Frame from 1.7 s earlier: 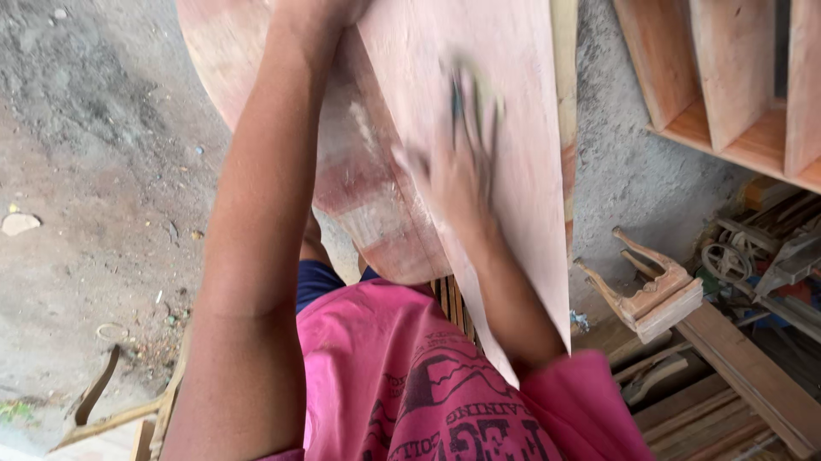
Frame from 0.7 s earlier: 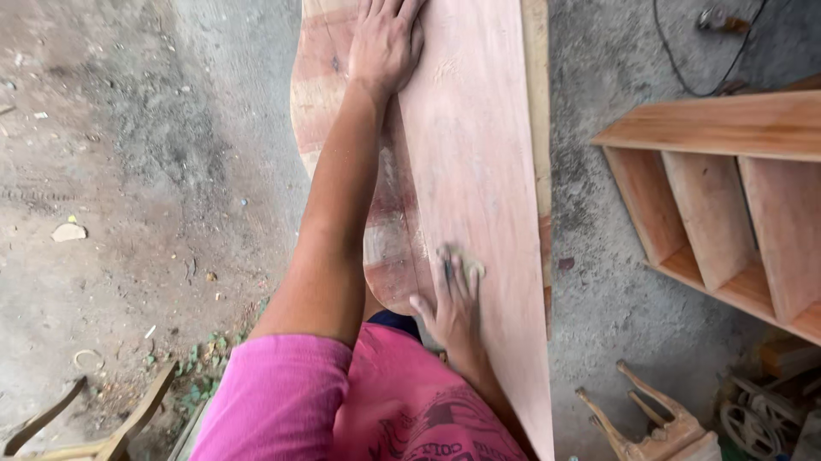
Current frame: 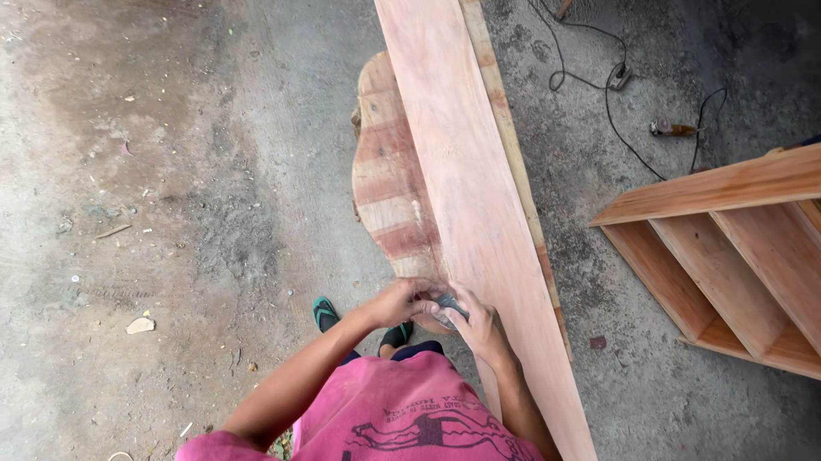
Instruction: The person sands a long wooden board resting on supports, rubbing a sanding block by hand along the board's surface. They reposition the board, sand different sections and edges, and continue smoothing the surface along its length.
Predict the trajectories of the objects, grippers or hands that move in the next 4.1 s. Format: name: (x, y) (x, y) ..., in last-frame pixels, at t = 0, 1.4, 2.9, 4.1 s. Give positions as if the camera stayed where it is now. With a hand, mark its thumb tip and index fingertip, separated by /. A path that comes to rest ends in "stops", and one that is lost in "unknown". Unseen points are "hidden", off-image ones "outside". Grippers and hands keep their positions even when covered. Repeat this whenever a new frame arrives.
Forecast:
yellowish sanding block: (448, 306) (369, 73) outside outside
left hand: (436, 306)/(443, 286) (208, 162)/(209, 156) outside outside
right hand: (449, 311)/(453, 280) (357, 78)/(363, 62) outside outside

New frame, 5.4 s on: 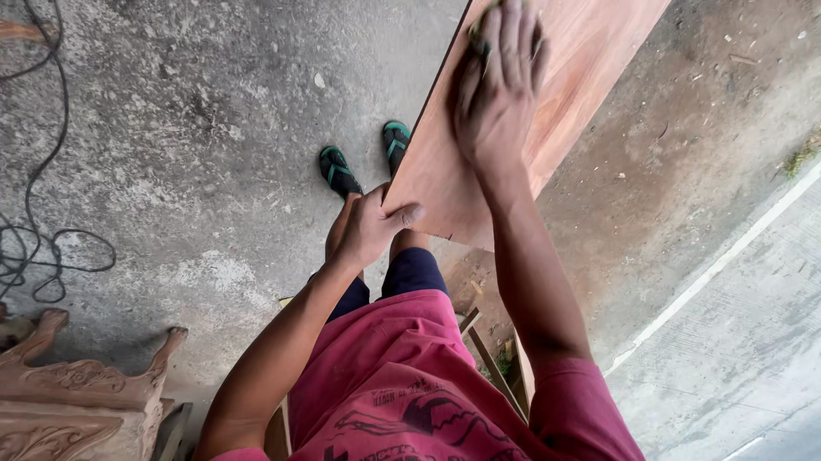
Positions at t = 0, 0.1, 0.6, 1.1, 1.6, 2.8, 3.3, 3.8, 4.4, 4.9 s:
yellowish sanding block: (503, 31) (501, 55) (484, 89) (474, 89) (464, 90) hidden hidden hidden hidden (489, 59)
long pinkish wooden board: (539, 90) (540, 95) (543, 72) (540, 110) (538, 77) (493, 115) (504, 86) (527, 57) (505, 101) (534, 113)
left hand: (421, 209)/(416, 194) (421, 209)/(415, 195) (423, 212)/(416, 199) (425, 211)/(410, 198) (423, 211)/(407, 196) (418, 211)/(403, 199) (404, 204)/(397, 192) (379, 203)/(388, 203) (347, 189)/(393, 194) (339, 181)/(399, 191)
right hand: (469, 91)/(485, 45) (473, 95)/(490, 49) (474, 99)/(495, 54) (471, 96)/(483, 55) (459, 106)/(478, 52) (495, 50)/(499, 30) outside outside (481, 28)/outside (455, 132)/(451, 87)

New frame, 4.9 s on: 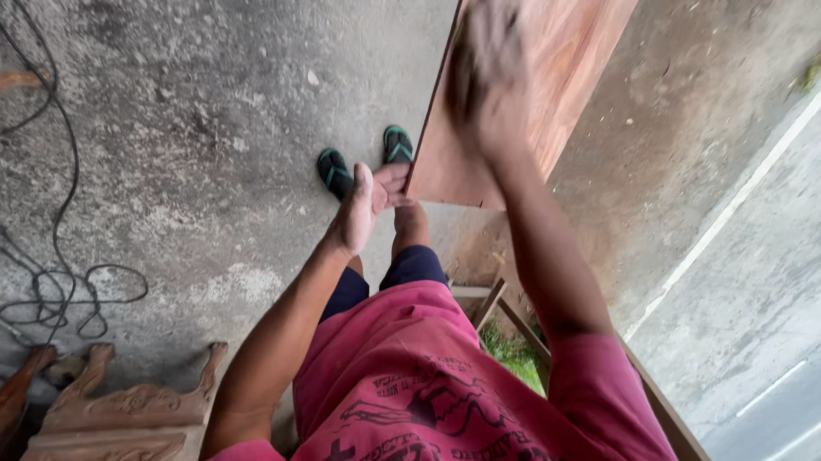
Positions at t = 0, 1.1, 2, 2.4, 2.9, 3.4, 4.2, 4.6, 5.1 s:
yellowish sanding block: (488, 15) (447, 143) (440, 170) (443, 167) (451, 177) (450, 152) hidden hidden hidden
long pinkish wooden board: (539, 64) (502, 97) (501, 106) (500, 106) (495, 121) (492, 119) (525, 119) (531, 101) (537, 51)
left hand: (356, 168)/(413, 170) (392, 168)/(398, 192) (397, 169)/(411, 186) (398, 168)/(413, 179) (396, 170)/(412, 174) (394, 168)/(411, 176) (399, 168)/(409, 175) (395, 168)/(407, 177) (391, 165)/(391, 170)
right hand: (464, 97)/(452, 52) (431, 191)/(442, 158) (420, 182)/(435, 145) (420, 193)/(434, 155) (425, 195)/(445, 162) (424, 202)/(440, 169) (462, 128)/(475, 91) (455, 95)/(467, 57) (467, 13)/outside

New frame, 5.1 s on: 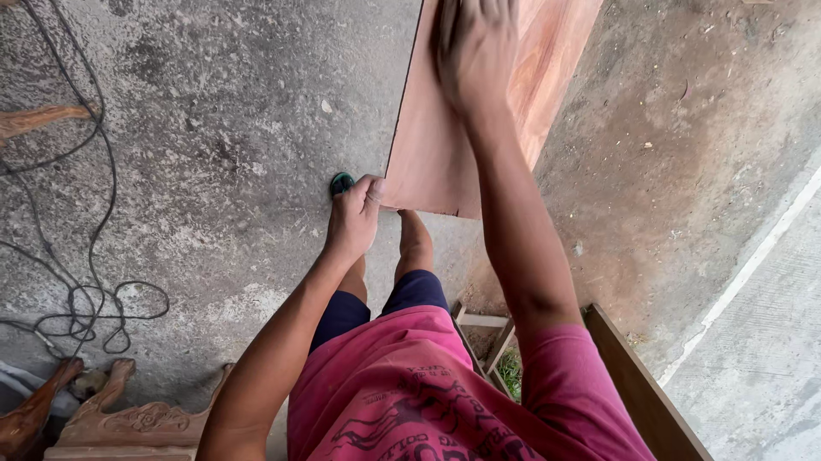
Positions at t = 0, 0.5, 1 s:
yellowish sanding block: hidden (504, 191) (521, 178)
long pinkish wooden board: (520, 70) (477, 101) (475, 111)
right hand: (445, 37)/(450, 0) (468, 231)/(482, 205) (495, 189)/(515, 161)

